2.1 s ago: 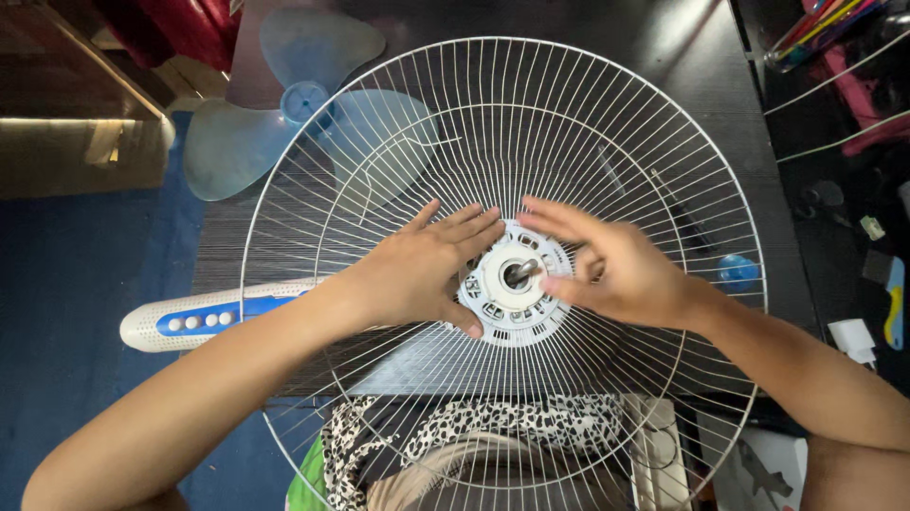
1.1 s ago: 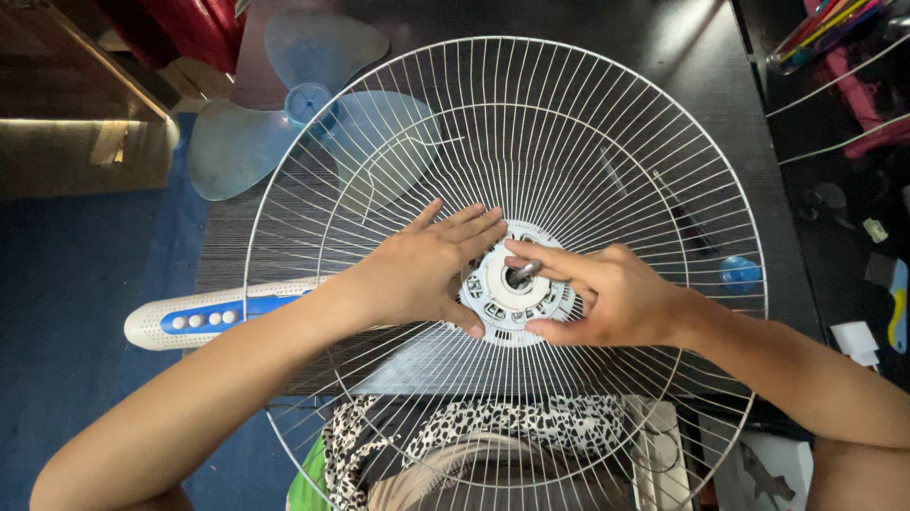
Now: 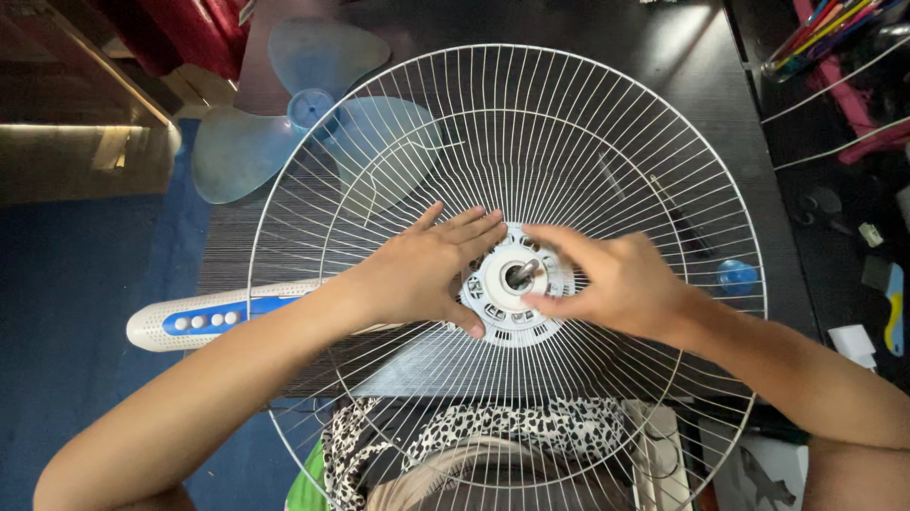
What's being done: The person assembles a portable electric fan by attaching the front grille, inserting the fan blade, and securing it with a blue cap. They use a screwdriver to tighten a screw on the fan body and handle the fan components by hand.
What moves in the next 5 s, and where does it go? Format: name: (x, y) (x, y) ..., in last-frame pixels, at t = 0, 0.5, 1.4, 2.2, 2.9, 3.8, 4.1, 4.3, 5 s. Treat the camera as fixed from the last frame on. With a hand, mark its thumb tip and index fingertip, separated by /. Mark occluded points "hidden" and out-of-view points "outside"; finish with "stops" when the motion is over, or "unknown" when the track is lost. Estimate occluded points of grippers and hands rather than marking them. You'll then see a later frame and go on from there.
blue three-wing fan blade: (311, 109) (311, 109) (311, 109) (311, 109) (311, 109) (316, 114) (226, 49) outside (508, 245)
white fan body with wire grille: (506, 287) (504, 284) (509, 288) (511, 304) (511, 296) (504, 268) (505, 267) (501, 301) (501, 301)
left hand: (472, 345)/(503, 226) (469, 345)/(503, 226) (472, 345)/(502, 225) (473, 343)/(503, 226) (494, 339)/(508, 224) (334, 139)/(317, 103) (239, 64)/(206, 39) outside (492, 320)/(508, 248)
right hand: (524, 305)/(519, 234) (535, 297)/(527, 224) (524, 322)/(508, 244) (512, 323)/(523, 247) (495, 314)/(538, 252) (516, 324)/(506, 240) (526, 311)/(504, 226) (562, 293)/(544, 226) (801, 250)/(792, 221)

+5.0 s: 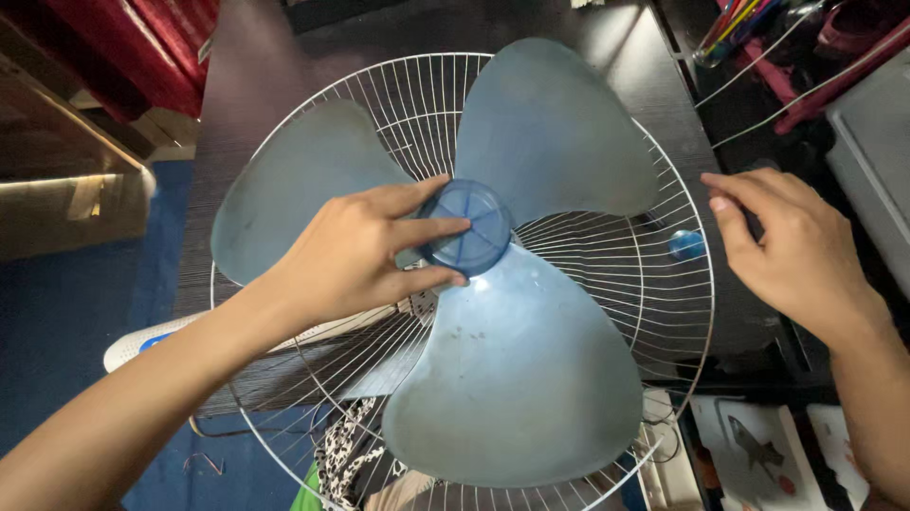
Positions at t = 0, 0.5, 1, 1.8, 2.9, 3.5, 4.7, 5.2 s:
blue three-wing fan blade: (464, 227) (478, 238) (478, 253) (479, 251) (481, 262) stops
small blue screw cap: (685, 244) (685, 244) (685, 244) (688, 244) (483, 253) (479, 264) (488, 254) (486, 258)
left hand: (454, 292)/(461, 227) (464, 299)/(470, 237) (466, 306)/(482, 236) (466, 305)/(477, 236) (471, 313)/(459, 183) (472, 314)/(464, 192) (472, 312)/(466, 199) (469, 315)/(468, 201)
right hand: (717, 203)/(708, 179) (710, 207)/(704, 185) (713, 216)/(709, 198) (675, 258)/(697, 230) (503, 270)/(469, 253) (494, 288)/(460, 259) (488, 281)/(465, 241) (504, 282)/(481, 272)

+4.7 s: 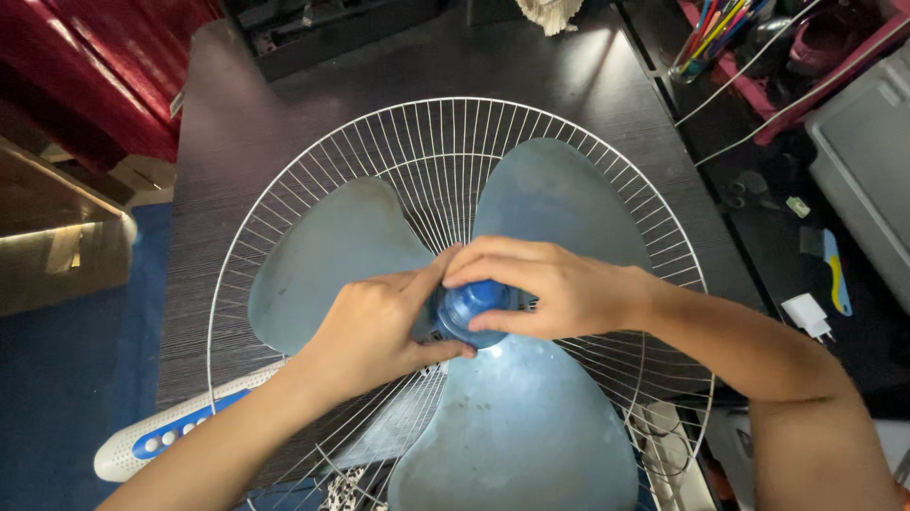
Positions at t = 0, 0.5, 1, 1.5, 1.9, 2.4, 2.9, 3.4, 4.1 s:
right hand: (481, 331)/(455, 291) (497, 331)/(474, 323) (503, 288)/(466, 247) (496, 320)/(479, 276) (502, 342)/(472, 302) (509, 316)/(476, 322) (486, 323)/(462, 290) (493, 319)/(439, 292) (502, 322)/(456, 208)

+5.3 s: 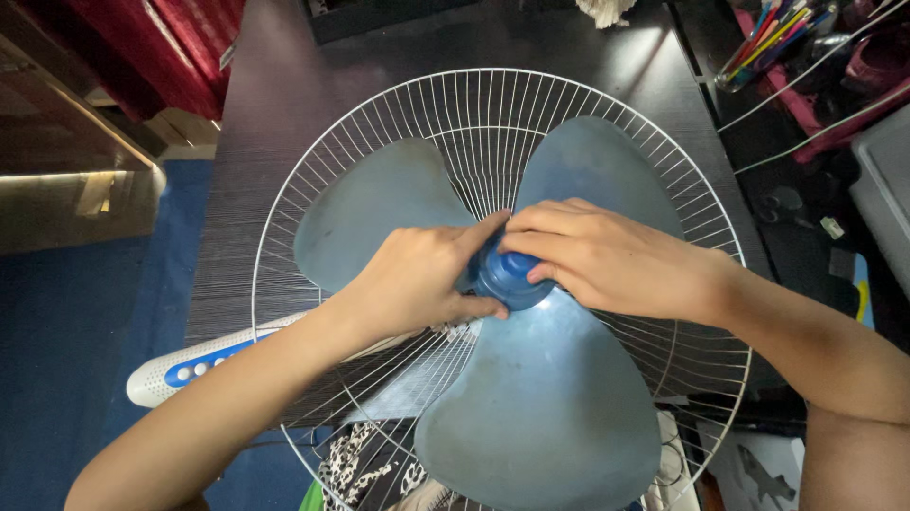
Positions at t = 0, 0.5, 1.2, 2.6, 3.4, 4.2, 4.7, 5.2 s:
blue three-wing fan blade: (512, 271) (514, 282) (508, 291) (516, 293) (509, 280) (498, 273) (493, 279) (486, 276)
small blue screw cap: (519, 263) (517, 280) (513, 287) (517, 275) stops
white fan body with wire grille: (499, 292) (501, 303) (493, 307) (493, 323) (482, 307) (492, 275) (490, 281) (482, 280)
left hand: (500, 319)/(502, 209) (490, 334)/(510, 218) (479, 338)/(511, 245) (520, 320)/(532, 218) (511, 299)/(542, 219) (501, 283)/(494, 241) (486, 282)/(489, 247) (484, 273)/(475, 249)
right hand: (531, 287)/(504, 248) (552, 294)/(509, 278) (521, 327)/(500, 264) (585, 231)/(556, 208) (766, 201)/(753, 187) outside outside outside

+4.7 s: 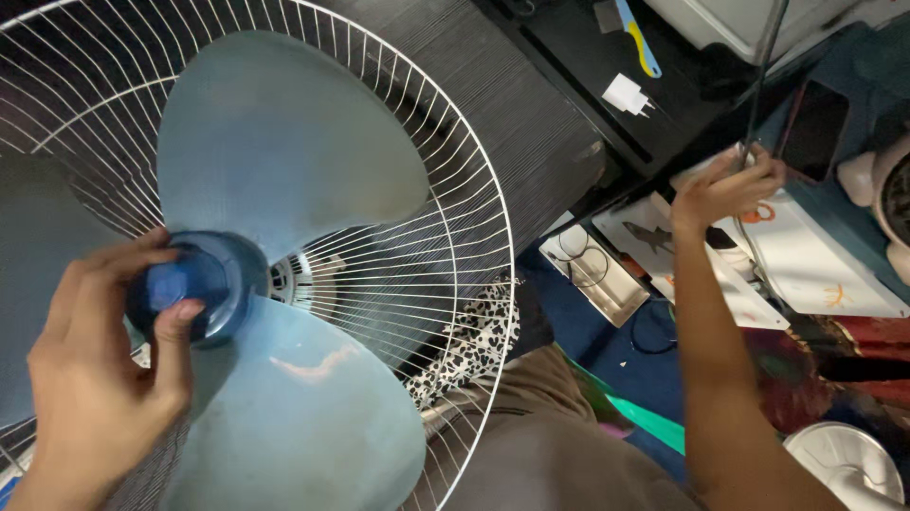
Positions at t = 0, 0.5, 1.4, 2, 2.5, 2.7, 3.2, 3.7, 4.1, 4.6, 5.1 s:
blue three-wing fan blade: (202, 287) (197, 287) (196, 299) (203, 309) (198, 289) (199, 298) (205, 312) (210, 315) (202, 311) stops
small blue screw cap: (173, 285) (173, 285) (168, 310) (185, 321) (184, 291) (188, 300) (199, 310) (200, 315) (178, 315) (189, 310) (196, 310)
white fan body with wire grille: (213, 287) (207, 290) (201, 324) (196, 339) (201, 335) (204, 338) (214, 346) (211, 342) (202, 339) stops
left hand: (195, 296)/(160, 260) (191, 286)/(150, 272) (254, 344)/(108, 194) (268, 360)/(144, 210) (234, 341)/(169, 226) (239, 344)/(178, 232) (253, 364)/(111, 185) (264, 364)/(134, 193) (263, 362)/(126, 199) (266, 363)/(85, 201) (266, 373)/(77, 202)
right hand: (737, 145)/(760, 145) (665, 113)/(698, 82) (183, 324)/(141, 289) (214, 320)/(151, 305) (204, 305)/(153, 284) (209, 309)/(159, 290) (232, 311)/(164, 303) (236, 318)/(177, 306) (218, 327)/(230, 285) (245, 328)/(166, 273) (244, 286)/(227, 277)

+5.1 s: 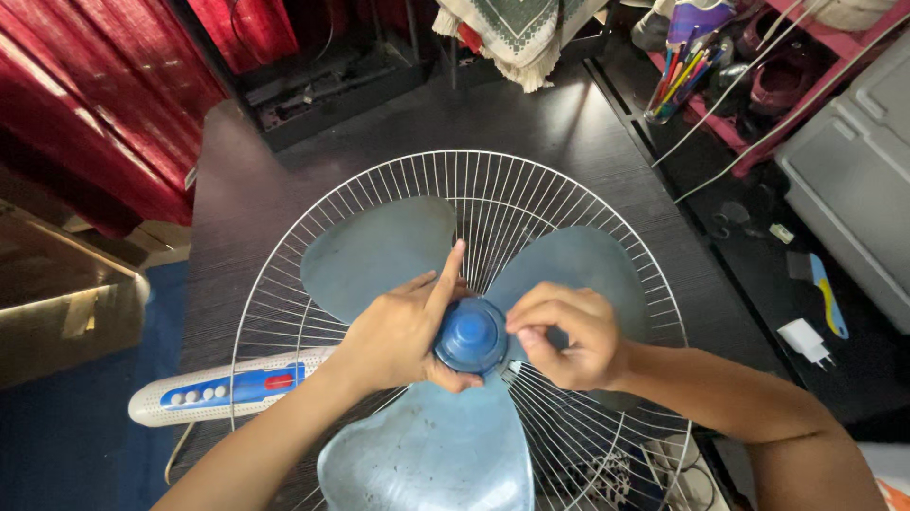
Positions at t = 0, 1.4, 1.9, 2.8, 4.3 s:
small blue screw cap: (471, 331) (471, 331) (473, 332) (512, 290) (664, 241)
left hand: (480, 398)/(454, 240) (486, 399)/(461, 243) (485, 396)/(461, 245) (476, 378)/(476, 277) (428, 343)/(463, 270)
right hand: (505, 331)/(497, 320) (498, 329)/(493, 312) (494, 346)/(492, 308) (502, 325)/(495, 265) (688, 192)/(689, 184)

